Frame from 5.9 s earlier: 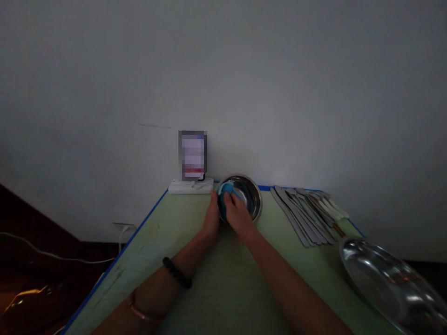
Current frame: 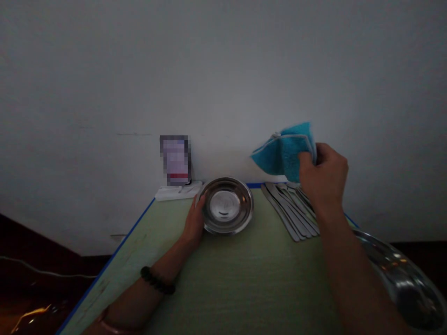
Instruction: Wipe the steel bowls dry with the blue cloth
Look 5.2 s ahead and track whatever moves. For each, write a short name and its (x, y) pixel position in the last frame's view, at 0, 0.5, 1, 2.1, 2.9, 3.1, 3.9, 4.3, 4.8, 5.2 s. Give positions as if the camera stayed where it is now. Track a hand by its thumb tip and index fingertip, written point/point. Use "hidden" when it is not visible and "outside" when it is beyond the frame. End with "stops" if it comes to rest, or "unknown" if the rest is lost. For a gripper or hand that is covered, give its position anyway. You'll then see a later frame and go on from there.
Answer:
small steel bowl: (226, 206) (231, 216) (224, 205) (226, 207) (232, 216) (223, 224) (231, 179) (229, 220) (235, 178) (229, 191)
blue cloth: (285, 154) (249, 215) (240, 212) (244, 203) (256, 205) (255, 216) (251, 186) (251, 209) (254, 180) (245, 183)
left hand: (205, 195)/(207, 189) (215, 201)/(221, 194) (203, 197)/(206, 189) (208, 198)/(212, 191) (235, 166)/(221, 180) (232, 174)/(219, 186) (215, 155)/(202, 171) (233, 172)/(217, 187) (210, 148)/(207, 168) (219, 155)/(208, 172)
right hand: (306, 152)/(300, 155) (242, 192)/(245, 177) (242, 200)/(243, 175) (241, 189)/(249, 182) (262, 160)/(257, 172) (245, 186)/(248, 179) (258, 163)/(265, 167) (241, 180)/(250, 179) (267, 153)/(267, 164) (256, 157)/(260, 167)

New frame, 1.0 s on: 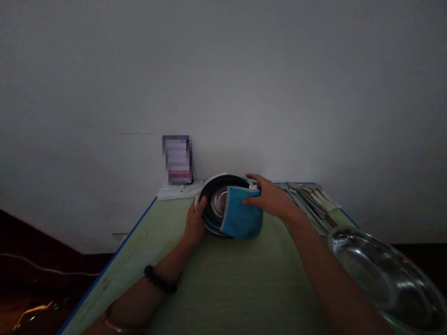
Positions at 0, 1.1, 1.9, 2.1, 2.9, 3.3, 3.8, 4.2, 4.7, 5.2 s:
small steel bowl: (226, 205) (228, 207) (235, 216) (227, 223) (234, 180) (232, 219) (238, 178) (232, 191) (246, 197) (232, 170)
blue cloth: (242, 212) (246, 203) (259, 205) (258, 216) (254, 187) (254, 209) (257, 181) (248, 183) (265, 191) (250, 176)
left hand: (205, 197)/(208, 189) (210, 197)/(214, 191) (239, 166)/(225, 180) (236, 174)/(222, 186) (219, 155)/(206, 171) (237, 172)/(221, 187) (214, 148)/(211, 168) (222, 156)/(212, 172) (232, 160)/(221, 173) (203, 142)/(200, 163)
right hand: (245, 201)/(246, 176) (243, 190)/(251, 183) (265, 160)/(260, 172) (248, 186)/(251, 179) (261, 163)/(268, 168) (244, 181)/(253, 179) (270, 154)/(270, 164) (259, 158)/(263, 167) (268, 164)/(274, 169) (268, 154)/(271, 161)

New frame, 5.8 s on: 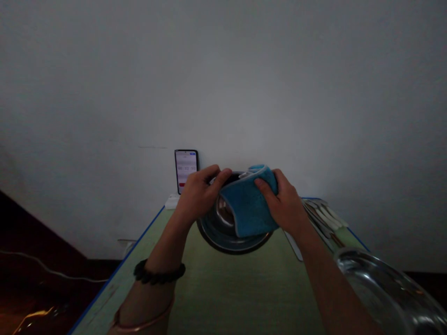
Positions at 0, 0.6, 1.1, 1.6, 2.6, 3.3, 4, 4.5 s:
small steel bowl: (235, 212) (239, 213) (243, 220) (242, 187) (225, 204) (210, 211) (226, 213) (236, 224)
blue cloth: (251, 202) (260, 209) (261, 211) (259, 198) (278, 178) (259, 212) (254, 222) (269, 229)
left hand: (230, 172)/(217, 188) (236, 183)/(227, 188) (238, 189)/(227, 197) (226, 174)/(218, 168) (228, 184)/(222, 197) (228, 192)/(219, 201) (235, 184)/(224, 200) (241, 194)/(233, 213)
right hand: (258, 180)/(264, 184) (263, 184)/(268, 189) (261, 186)/(265, 187) (268, 178)/(275, 183) (300, 165)/(290, 170) (269, 189)/(258, 186) (249, 188)/(251, 200) (253, 189)/(256, 203)

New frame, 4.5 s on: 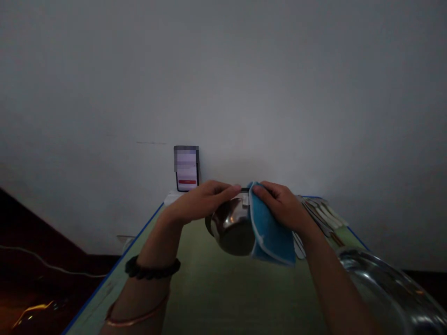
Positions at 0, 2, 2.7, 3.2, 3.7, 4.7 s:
small steel bowl: (236, 221) (238, 198) (234, 220) (237, 212) (236, 215) (239, 208)
blue cloth: (270, 227) (277, 213) (269, 228) (274, 223) (272, 226) (275, 220)
left hand: (241, 191)/(233, 210) (224, 169)/(225, 183) (241, 178)/(232, 200) (236, 177)/(233, 196) (238, 176)/(233, 196) (234, 176)/(234, 188)
right hand: (254, 186)/(257, 200) (271, 174)/(257, 185) (257, 182)/(253, 196) (264, 178)/(257, 190) (261, 179)/(255, 192) (268, 174)/(262, 191)

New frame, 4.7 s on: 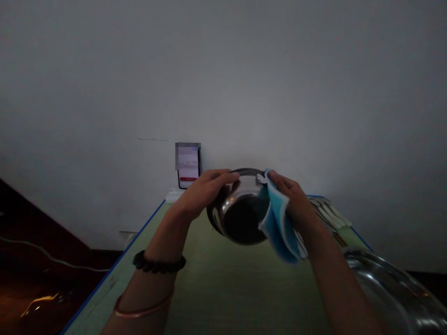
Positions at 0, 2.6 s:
left hand: (237, 173)/(237, 186) (226, 164)/(227, 178)

